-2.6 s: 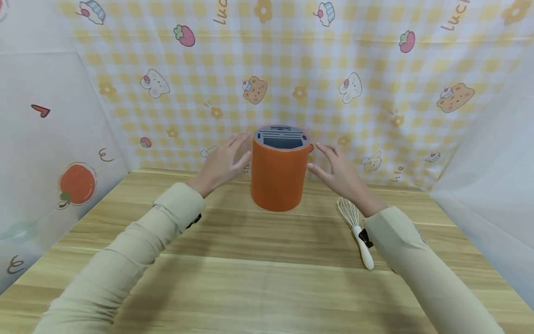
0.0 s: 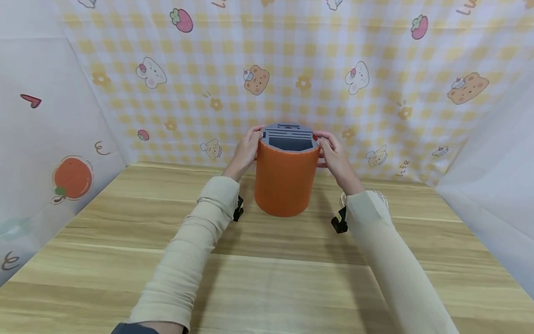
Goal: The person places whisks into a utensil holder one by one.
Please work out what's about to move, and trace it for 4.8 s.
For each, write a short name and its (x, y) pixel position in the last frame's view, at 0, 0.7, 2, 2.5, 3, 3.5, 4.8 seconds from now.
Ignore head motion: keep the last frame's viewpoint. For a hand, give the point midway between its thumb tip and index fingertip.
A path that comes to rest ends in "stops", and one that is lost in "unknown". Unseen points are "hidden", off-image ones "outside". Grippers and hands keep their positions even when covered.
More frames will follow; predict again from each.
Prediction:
orange utensil holder with gray top: (286, 172) (289, 179) (293, 192) (295, 196) (297, 202) (298, 208) (299, 210)
left hand: (259, 128) (260, 134) (262, 144) (263, 150) (265, 155) (265, 160) (267, 161)
right hand: (314, 135) (319, 142) (327, 155) (331, 161) (335, 168) (338, 173) (368, 175)

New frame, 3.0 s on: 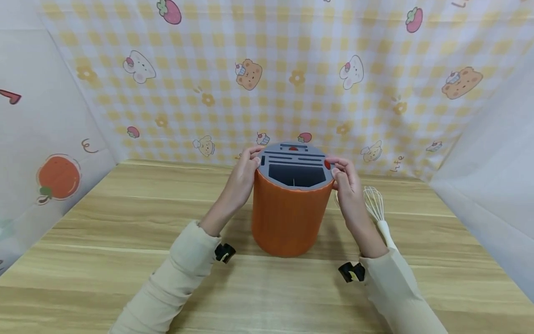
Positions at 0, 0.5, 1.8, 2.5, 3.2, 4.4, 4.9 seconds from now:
white wire whisk: (381, 223) (381, 223) (381, 223) (381, 223) (386, 224) (400, 194) (421, 178)
right hand: (330, 165) (332, 170) (363, 172) (383, 207) (381, 225) (387, 190) (401, 172)

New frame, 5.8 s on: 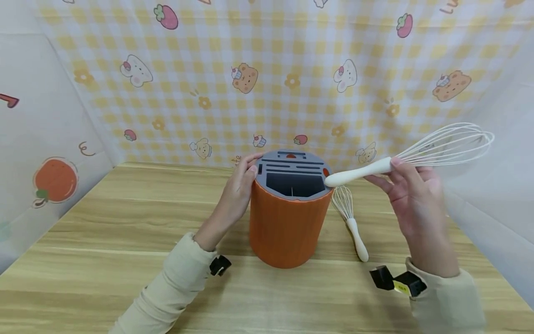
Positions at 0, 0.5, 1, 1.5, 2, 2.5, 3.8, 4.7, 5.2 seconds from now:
white wire whisk: (395, 162) (368, 167) (342, 177) (328, 178) (320, 173) (313, 179) stops
right hand: (394, 160) (359, 164) (333, 174) (322, 176) (323, 163) (314, 169) (355, 162) (349, 217) (349, 226)

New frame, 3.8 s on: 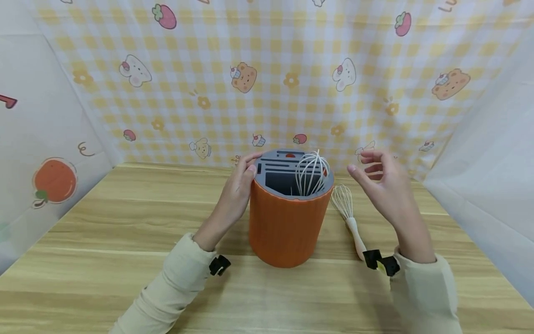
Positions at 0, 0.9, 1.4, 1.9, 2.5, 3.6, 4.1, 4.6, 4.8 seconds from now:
white wire whisk: (350, 220) (350, 220) (350, 220) (351, 220) (349, 213) (382, 169) (386, 158) (364, 164) (358, 165)
right hand: (354, 161) (349, 216) (349, 225) (348, 226) (344, 216) (378, 168) (380, 160) (355, 164) (349, 167)

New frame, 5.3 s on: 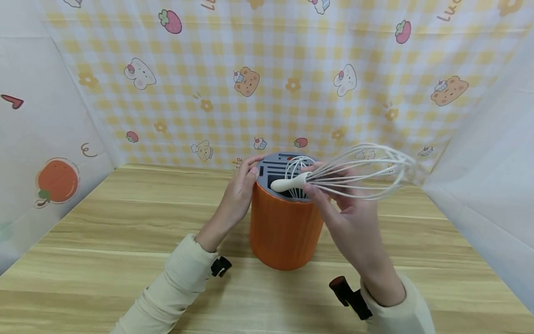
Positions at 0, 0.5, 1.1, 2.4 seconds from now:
white wire whisk: (317, 177) (300, 184) (290, 181) (283, 178)
right hand: (306, 179) (289, 185) (289, 186) (310, 177)

